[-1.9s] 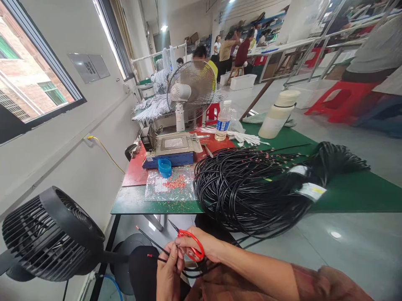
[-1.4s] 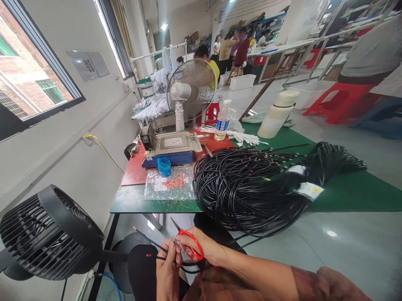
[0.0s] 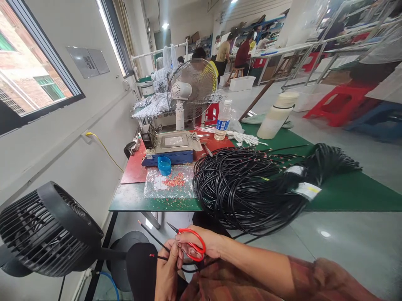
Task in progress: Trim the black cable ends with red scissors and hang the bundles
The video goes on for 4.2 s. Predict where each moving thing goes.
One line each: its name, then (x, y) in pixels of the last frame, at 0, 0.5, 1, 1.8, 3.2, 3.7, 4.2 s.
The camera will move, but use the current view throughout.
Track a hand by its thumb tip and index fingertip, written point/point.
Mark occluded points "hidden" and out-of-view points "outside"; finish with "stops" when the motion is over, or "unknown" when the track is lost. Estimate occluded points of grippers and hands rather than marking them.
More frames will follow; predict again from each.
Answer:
red-handled scissors: (188, 239) (189, 239) (190, 238) (189, 237) (188, 239) (185, 252) (183, 255)
single black cable: (189, 271) (187, 269) (188, 270) (188, 270) (187, 270) (178, 262) (174, 256)
left hand: (175, 242)/(180, 253) (173, 242)/(180, 245) (175, 241)/(181, 249) (176, 243)/(181, 250) (174, 243)/(178, 242) unknown
right hand: (175, 237)/(186, 251) (177, 237)/(184, 251) (176, 237)/(184, 251) (176, 238)/(186, 250) (173, 239)/(185, 252) (180, 248)/(182, 251) (180, 252)/(182, 253)

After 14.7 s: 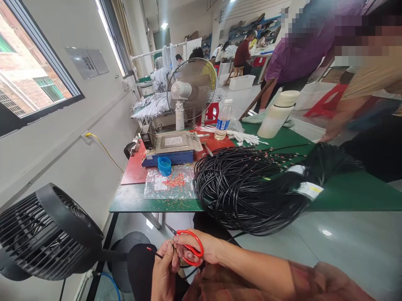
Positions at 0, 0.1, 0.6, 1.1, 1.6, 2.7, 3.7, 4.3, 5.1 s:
single black cable: (190, 274) (190, 273) (189, 274) (188, 275) (188, 274) (187, 278) stops
left hand: (172, 241)/(177, 256) (173, 241)/(176, 252) (172, 243)/(178, 253) (172, 239)/(177, 243) (173, 241)/(179, 251) (171, 242)/(174, 240) stops

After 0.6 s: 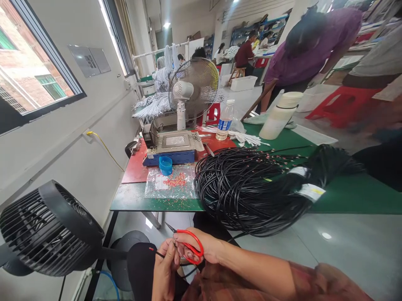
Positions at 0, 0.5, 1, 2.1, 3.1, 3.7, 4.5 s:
red-handled scissors: (186, 241) (185, 241) (187, 237) (185, 233) (185, 235) stops
single black cable: (190, 273) (189, 273) (188, 273) (187, 277) stops
left hand: (173, 241)/(178, 251) (173, 238)/(178, 241) (174, 239)/(180, 250) (171, 241)/(174, 238) stops

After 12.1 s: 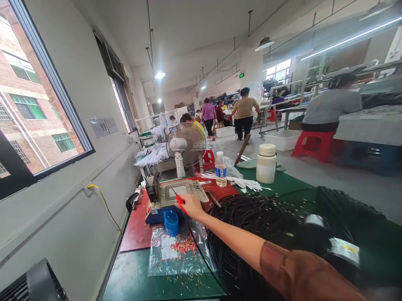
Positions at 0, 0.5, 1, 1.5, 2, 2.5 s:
red-handled scissors: (180, 201) (185, 212) (273, 240) outside outside outside
single black cable: (202, 256) (206, 266) outside outside outside outside
right hand: (176, 203)/(179, 205) (182, 211)/(185, 215) (258, 241)/(261, 240) outside outside outside

